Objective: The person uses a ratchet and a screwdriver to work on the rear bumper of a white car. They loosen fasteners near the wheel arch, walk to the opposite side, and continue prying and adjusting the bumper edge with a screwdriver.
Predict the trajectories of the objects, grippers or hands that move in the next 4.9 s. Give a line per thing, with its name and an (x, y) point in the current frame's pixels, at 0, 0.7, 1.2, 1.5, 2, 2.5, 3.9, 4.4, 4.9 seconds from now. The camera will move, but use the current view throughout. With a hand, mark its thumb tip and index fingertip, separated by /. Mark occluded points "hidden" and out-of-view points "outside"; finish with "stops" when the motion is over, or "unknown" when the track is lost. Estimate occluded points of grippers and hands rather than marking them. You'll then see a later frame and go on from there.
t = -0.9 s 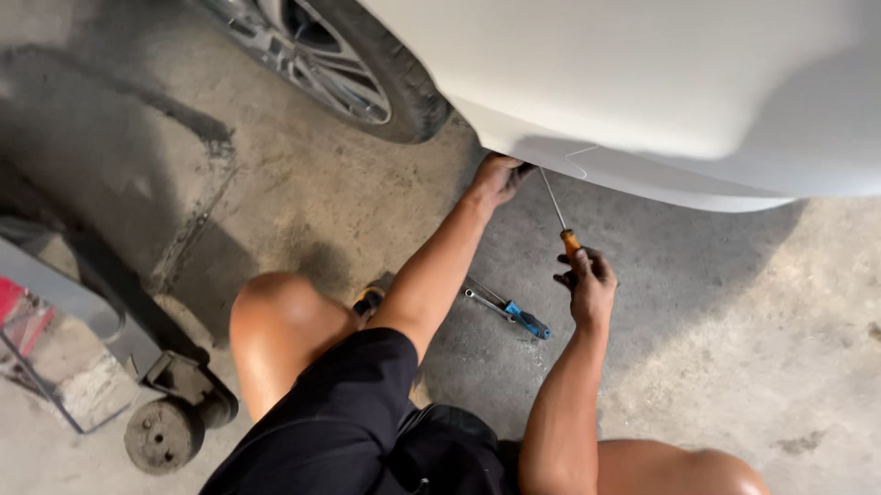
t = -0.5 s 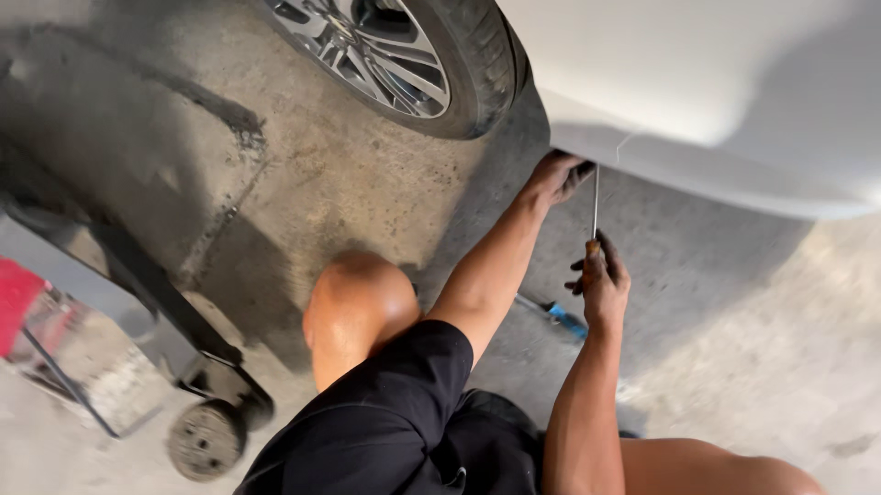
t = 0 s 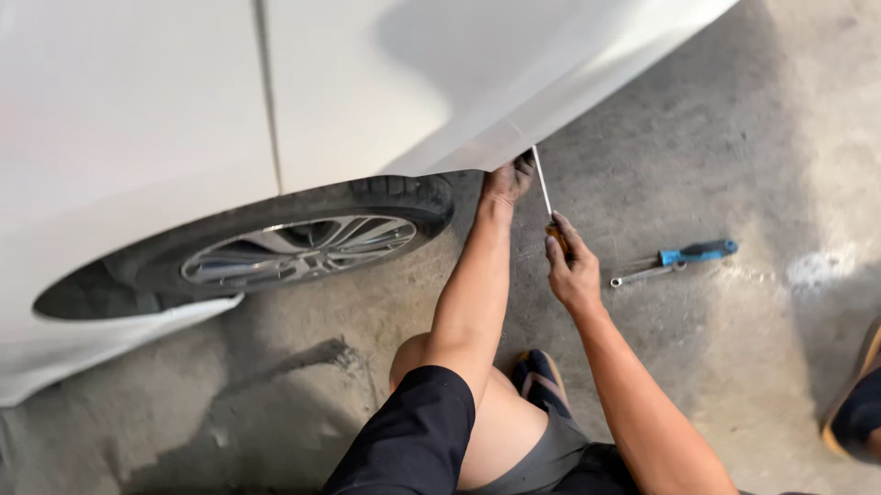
orange-handled screwdriver: (549, 212) (547, 214) (544, 212) (540, 216) (544, 196) (563, 201) (596, 222) (645, 215) (610, 210)
left hand: (529, 123)/(526, 126) (523, 125)/(522, 125) (525, 133)/(529, 141) (525, 135)/(529, 142) (523, 129)/(526, 125) (525, 132)/(534, 135) (534, 119)/(547, 136) (525, 131)/(547, 123) (537, 131)/(547, 127)
right hand: (548, 232)/(555, 204) (545, 233)/(552, 207) (542, 234)/(549, 209) (541, 239)/(541, 219) (545, 217)/(549, 188) (566, 228)/(570, 205) (600, 243)/(606, 222) (644, 252)/(652, 229) (615, 245)/(619, 220)

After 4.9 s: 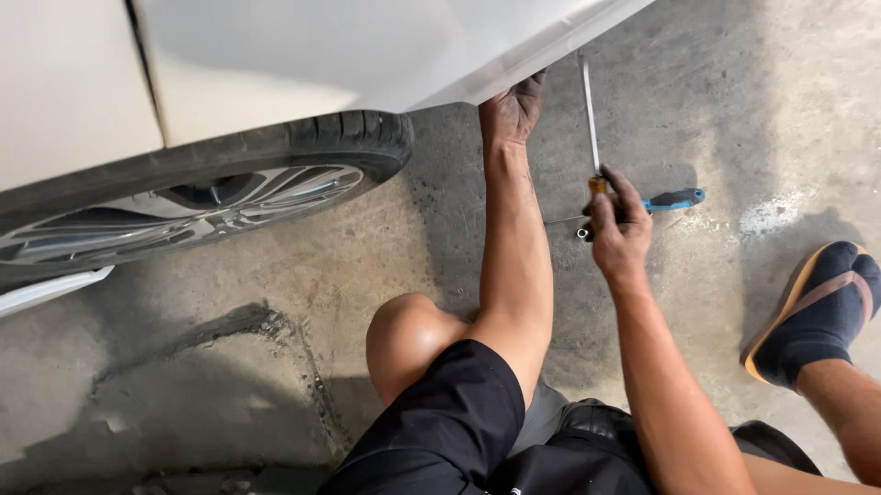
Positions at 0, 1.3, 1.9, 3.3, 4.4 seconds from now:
orange-handled screwdriver: (595, 157) (475, 171) (485, 167) (450, 164) (482, 171)
left hand: (510, 52)/(521, 47) (414, 43)/(427, 46) (427, 62)/(421, 51) (400, 38)/(413, 52) (454, 66)/(482, 64)
right hand: (598, 197)/(603, 168) (475, 206)/(483, 182) (489, 210)/(494, 180) (449, 208)/(464, 178) (484, 190)/(484, 178)

